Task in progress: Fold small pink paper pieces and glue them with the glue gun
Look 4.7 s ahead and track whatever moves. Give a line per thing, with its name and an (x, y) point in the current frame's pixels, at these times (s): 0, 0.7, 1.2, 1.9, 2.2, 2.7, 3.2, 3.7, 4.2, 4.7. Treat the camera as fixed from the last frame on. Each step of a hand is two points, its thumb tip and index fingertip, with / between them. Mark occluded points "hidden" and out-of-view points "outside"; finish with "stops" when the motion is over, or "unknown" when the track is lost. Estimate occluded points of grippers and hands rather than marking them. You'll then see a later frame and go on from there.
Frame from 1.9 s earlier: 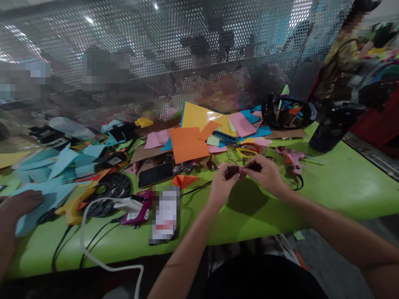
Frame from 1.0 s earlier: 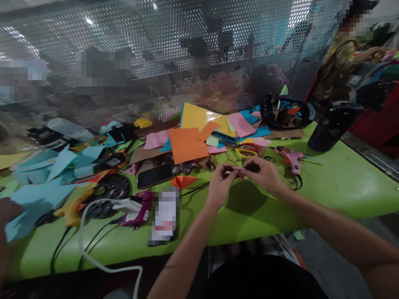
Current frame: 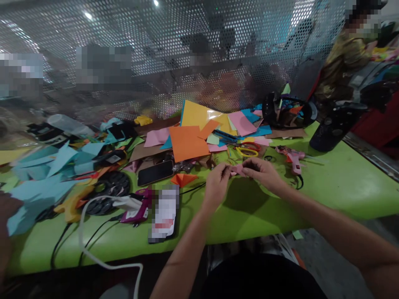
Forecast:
small folded pink paper piece: (238, 170) (237, 170) (237, 170) (232, 177) (233, 180) (239, 178) (238, 180) (234, 190) (231, 200) (230, 200)
left hand: (232, 166)/(234, 173) (236, 168)/(239, 174) (235, 169)/(237, 169) (230, 175)/(233, 166) (231, 178)/(236, 168) (202, 177)/(199, 168) (234, 179)/(232, 177) (225, 190)/(227, 181) (227, 205)/(234, 203) (228, 217)/(236, 206)
right hand: (241, 170)/(241, 171) (239, 171)/(245, 179) (239, 171)/(240, 174) (236, 178)/(234, 175) (236, 182)/(236, 179) (241, 178)/(245, 177) (240, 180)/(237, 177) (241, 188)/(236, 190) (237, 202)/(233, 202) (238, 162)/(231, 163)

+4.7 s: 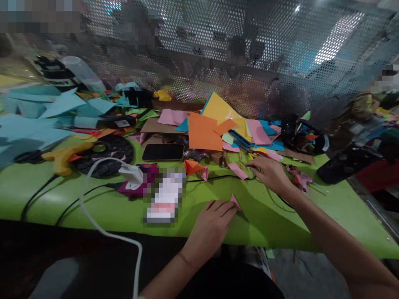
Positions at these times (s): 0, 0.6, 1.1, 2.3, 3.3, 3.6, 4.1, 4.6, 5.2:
thin orange pencil: hidden hidden (252, 161) (253, 203) (244, 202) (243, 202) (243, 198) (244, 200) (245, 201)
left hand: (230, 218)/(240, 210) (232, 219)/(240, 211) (233, 218)/(239, 209) (230, 206)/(232, 204) (229, 206)/(238, 201) (230, 206)/(238, 203) (234, 204)/(236, 205) (235, 203)/(237, 203) (231, 205)/(236, 204)
right hand: (252, 167)/(245, 167) (229, 155)/(226, 157) (250, 164)/(254, 159) (249, 207)/(245, 202) (249, 208)/(247, 211) (247, 206)/(247, 209) (245, 200)/(244, 200) (248, 205)/(241, 202) (242, 202)/(241, 203)

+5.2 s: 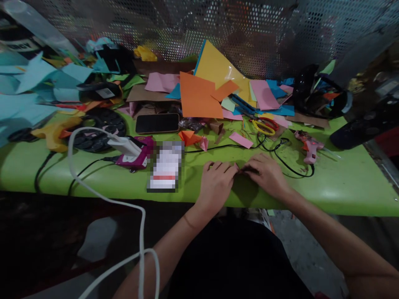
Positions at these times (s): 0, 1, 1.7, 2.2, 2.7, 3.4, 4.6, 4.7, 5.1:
left hand: (232, 173)/(237, 172) (233, 186)/(240, 173) (235, 183)/(239, 170) (233, 179)/(239, 166) (233, 176)/(239, 165) (232, 173)/(239, 162) (232, 175)/(235, 162) (233, 174)/(235, 161) (234, 177)/(236, 162)
right hand: (244, 171)/(243, 171) (244, 170)/(242, 171) (246, 169)/(239, 167) (249, 170)/(239, 164) stops

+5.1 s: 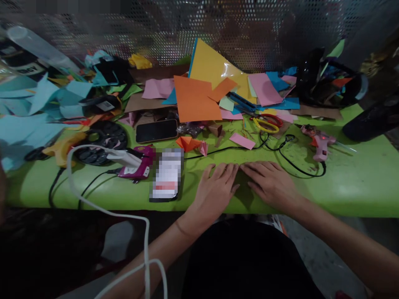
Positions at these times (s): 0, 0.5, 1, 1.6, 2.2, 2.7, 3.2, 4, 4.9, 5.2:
small folded pink paper piece: hidden hidden hidden hidden (237, 163) (235, 152) stops
small folded pink paper piece: (203, 149) (203, 149) (203, 149) (203, 149) (203, 149) (205, 148) (206, 147) (210, 153) (242, 175) (244, 175)
thin orange pencil: hidden hidden hidden hidden (249, 165) (240, 174) (240, 175) (239, 176) (251, 165) (248, 166)
left hand: (237, 181)/(238, 164) (236, 183)/(239, 167) (237, 180)/(238, 165) (237, 182)/(239, 166) (235, 167)/(237, 153) (227, 150)/(226, 148) (204, 160)/(205, 149) (213, 157)/(212, 146) (236, 177)/(240, 174) (232, 178)/(232, 177)
right hand: (249, 179)/(241, 166) (249, 182)/(240, 168) (248, 180)/(242, 166) (248, 181)/(240, 167) (253, 169)/(250, 166) (256, 172)/(253, 173) (257, 174)/(246, 170) (256, 174)/(247, 172) (261, 168)/(254, 164) (259, 169)/(253, 166)

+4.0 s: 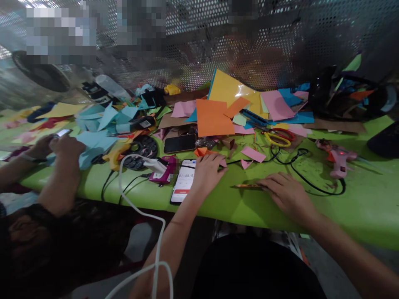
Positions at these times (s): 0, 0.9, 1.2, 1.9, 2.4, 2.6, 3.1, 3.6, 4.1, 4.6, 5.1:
small folded pink paper piece: (223, 164) (252, 187) (254, 187) (253, 184) stops
thin orange pencil: (249, 187) (261, 177) (258, 178) (263, 191) (259, 190) (259, 189) (261, 186) (262, 187) (263, 187) hidden hidden
left hand: (225, 167)/(225, 158) (246, 188)/(251, 185) (243, 189)/(243, 187) (246, 192)/(252, 190) (247, 192)/(255, 188) (248, 193)/(255, 188) (250, 190)/(254, 189) (253, 188)/(255, 188) (251, 190)/(254, 189) (246, 200)/(255, 189) (250, 200)/(257, 185)
right hand: (266, 186)/(257, 184) (270, 181)/(263, 176) (268, 182)/(262, 178) (265, 192)/(263, 192) (268, 194)/(263, 195) (267, 193)/(264, 196) (264, 188)/(264, 189) (270, 198)/(260, 190) (264, 191)/(260, 188) (259, 189)/(260, 189) (263, 188)/(260, 188)

